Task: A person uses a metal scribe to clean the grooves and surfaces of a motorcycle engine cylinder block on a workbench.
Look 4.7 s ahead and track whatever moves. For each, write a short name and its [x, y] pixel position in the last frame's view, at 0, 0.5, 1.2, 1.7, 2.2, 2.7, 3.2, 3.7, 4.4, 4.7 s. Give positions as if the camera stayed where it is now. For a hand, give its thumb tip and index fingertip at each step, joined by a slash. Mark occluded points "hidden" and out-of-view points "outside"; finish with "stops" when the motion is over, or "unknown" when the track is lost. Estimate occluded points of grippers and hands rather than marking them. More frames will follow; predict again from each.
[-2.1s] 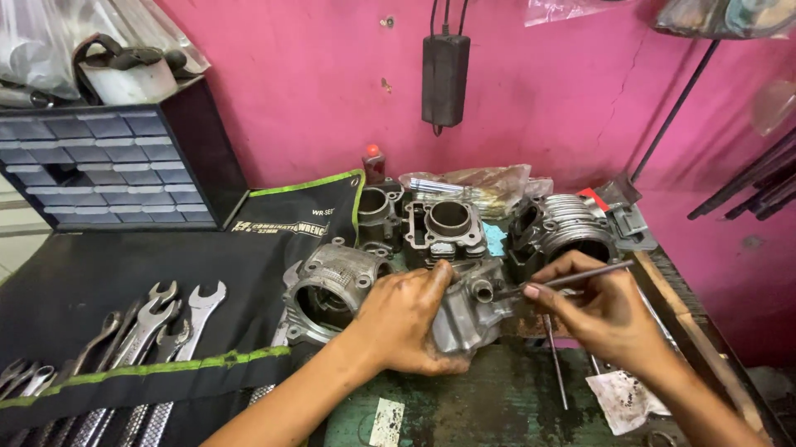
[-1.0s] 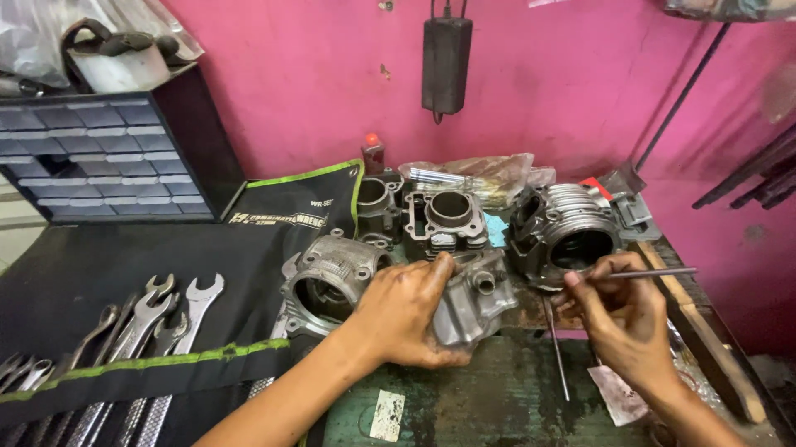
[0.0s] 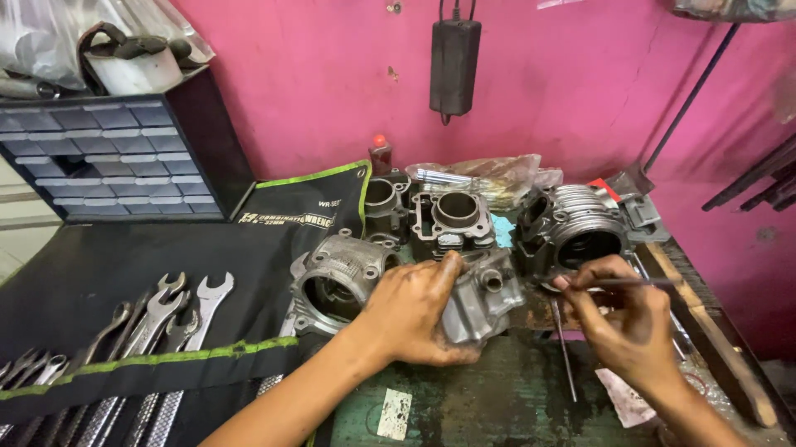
thin metal scribe: [606, 282] [623, 274] [612, 275] [613, 275] [615, 272] [625, 269] [595, 283] [614, 272] [588, 293] [579, 294]
right hand: [562, 283]/[575, 290] [579, 276]/[591, 280] [563, 288]/[585, 284] [560, 282]/[580, 285] [563, 283]/[585, 280] [575, 279]/[598, 278] [561, 289]/[569, 290] [568, 279]/[589, 283] [545, 303]/[556, 302] [550, 303]/[548, 301]

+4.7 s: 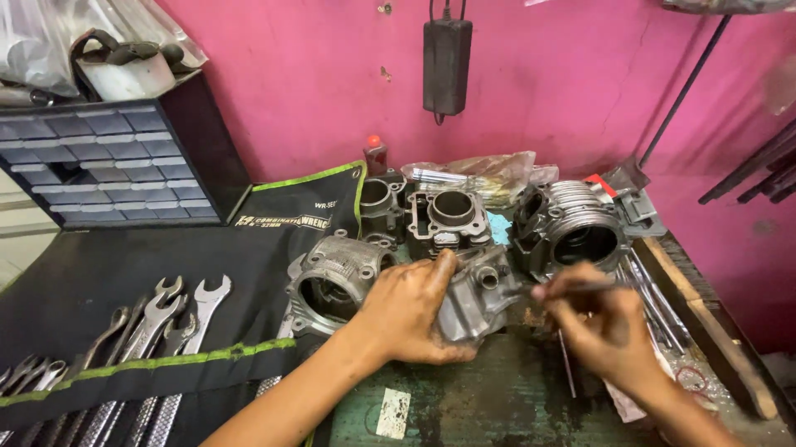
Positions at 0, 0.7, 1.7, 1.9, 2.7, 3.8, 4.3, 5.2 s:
grey metal engine cylinder block: [470, 297] [469, 297] [469, 296] [470, 297] [469, 296] [471, 296] [460, 299] [471, 319]
thin metal scribe: [575, 289] [579, 292] [591, 303] [589, 298] [576, 288] [575, 304] [578, 299] [588, 303]
left hand: [473, 358]/[455, 256] [471, 356]/[453, 263] [472, 356]/[456, 261] [472, 356]/[454, 265] [473, 355]/[458, 262] [464, 343]/[453, 258] [470, 325]/[452, 283] [444, 331]/[480, 272]
right hand: [546, 299]/[544, 297] [527, 312]/[541, 306] [532, 310]/[543, 299] [533, 296]/[543, 293] [529, 295]/[547, 289] [515, 306]/[537, 309] [519, 305]/[538, 302] [522, 319]/[541, 319]

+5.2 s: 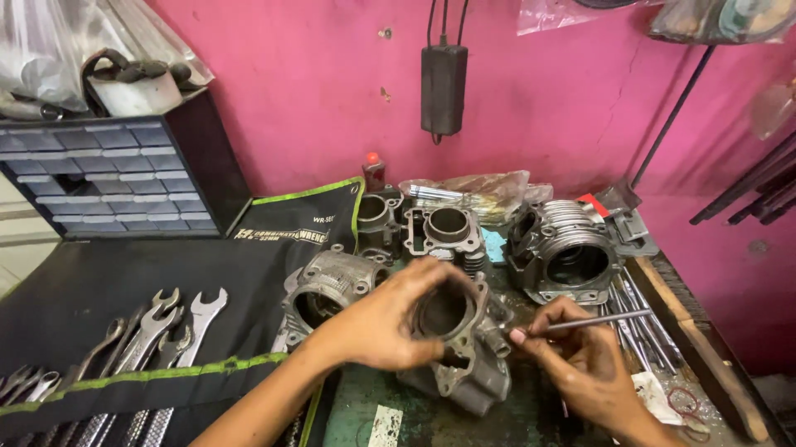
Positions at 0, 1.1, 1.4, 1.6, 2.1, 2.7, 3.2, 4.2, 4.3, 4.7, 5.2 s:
grey metal engine cylinder block: [463, 338] [457, 299] [449, 308] [449, 309] [449, 298] [454, 305] [453, 297] stops
thin metal scribe: [580, 323] [577, 309] [565, 299] [556, 352] [565, 311] [573, 324] [572, 321] stops
left hand: [436, 350]/[471, 292] [408, 279]/[428, 250] [415, 288]/[426, 255] [422, 286]/[421, 257] [398, 281]/[424, 244] [423, 268]/[430, 263] [409, 277]/[425, 260] [409, 280]/[424, 263] [401, 281]/[422, 260] [404, 286]/[422, 260] [404, 276]/[423, 263]
right hand: [515, 339]/[533, 338] [536, 310]/[531, 297] [523, 305]/[524, 294] [505, 339]/[510, 337] [517, 300]/[524, 298] [525, 325]/[540, 328] [522, 313]/[531, 312] stops

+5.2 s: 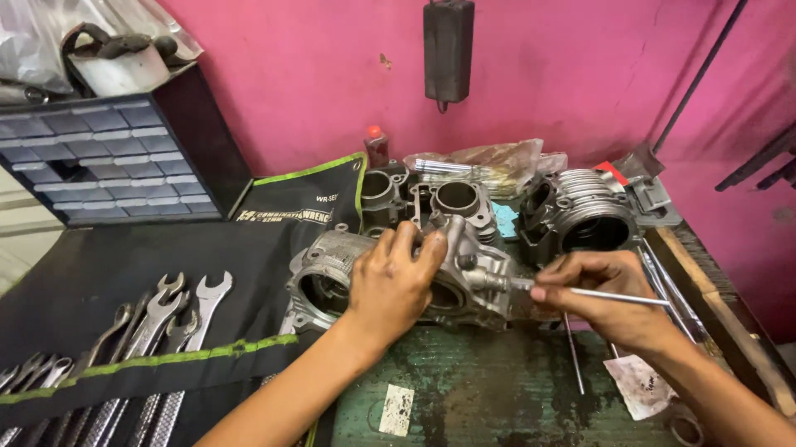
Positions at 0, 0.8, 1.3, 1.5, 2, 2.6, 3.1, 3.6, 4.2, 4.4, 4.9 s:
thin metal scribe: [587, 293] [588, 300] [588, 303] [586, 298] [585, 300] [586, 295] [587, 305] [586, 292] [577, 309] [583, 296] [585, 302]
left hand: [410, 256]/[430, 242] [413, 261]/[429, 245] [412, 262]/[430, 244] [410, 263]/[431, 242] [416, 253]/[432, 239] [418, 262]/[433, 244] [423, 266]/[475, 226] [417, 270]/[460, 217] [434, 267]/[463, 221] [420, 272]/[468, 222] [431, 263]/[466, 225]
right hand: [535, 295]/[544, 292] [533, 302]/[542, 304] [534, 307]/[541, 304] [533, 301]/[540, 296] [532, 304]/[539, 304] [534, 297]/[534, 289] [531, 309]/[542, 304] [529, 286]/[539, 281] [519, 309]/[525, 305] [525, 292]/[533, 284] [521, 291]/[528, 285]

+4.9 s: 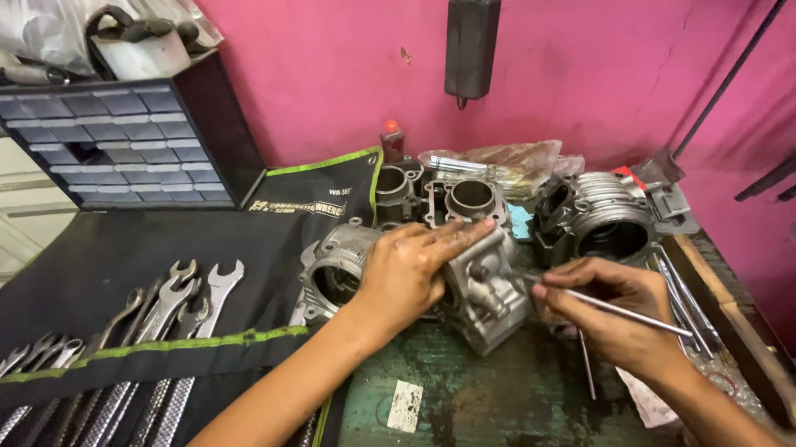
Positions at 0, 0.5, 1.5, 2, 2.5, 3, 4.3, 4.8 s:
grey metal engine cylinder block: [476, 288] [477, 291] [481, 292] [492, 310] [491, 317] [512, 313] [507, 295] [490, 295]
thin metal scribe: [604, 305] [609, 317] [605, 323] [638, 318] [605, 342] [655, 310] [643, 287] [623, 282]
left hand: [448, 259]/[486, 223] [459, 266]/[490, 228] [434, 269]/[471, 226] [472, 267]/[494, 245] [453, 313]/[483, 231] [492, 329]/[487, 245] [449, 339]/[494, 271] [440, 293]/[474, 275]
right hand: [539, 292]/[546, 286] [539, 304]/[541, 294] [547, 301]/[546, 285] [559, 291]/[567, 281] [542, 333]/[537, 311] [577, 294]/[576, 283] [578, 276]/[577, 264] [569, 282]/[580, 279]

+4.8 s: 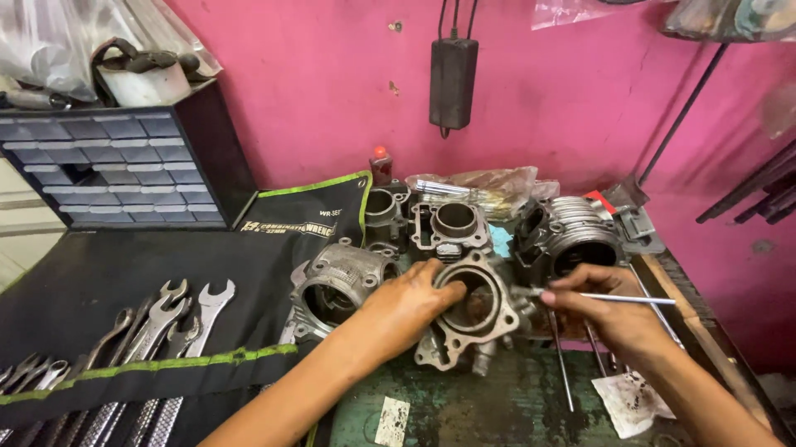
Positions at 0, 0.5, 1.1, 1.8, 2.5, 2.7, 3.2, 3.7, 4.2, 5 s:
thin metal scribe: [595, 297] [590, 299] [591, 303] [607, 302] [609, 311] [615, 304] [616, 295] [612, 320] [611, 328] [613, 317]
left hand: [426, 309]/[458, 291] [424, 311]/[463, 299] [410, 366]/[477, 296] [481, 387]/[473, 267] [476, 383]/[458, 261] [473, 382]/[444, 248] [483, 387]/[467, 267] [488, 388]/[489, 263] stops
right hand: [546, 297]/[556, 295] [543, 300]/[569, 299] [542, 297]/[558, 298] [543, 298]/[550, 294] [539, 303]/[550, 306] [547, 304]/[555, 302] [554, 297]/[562, 290] [549, 316]/[562, 317] [538, 335]/[550, 323] [532, 327]/[543, 318]

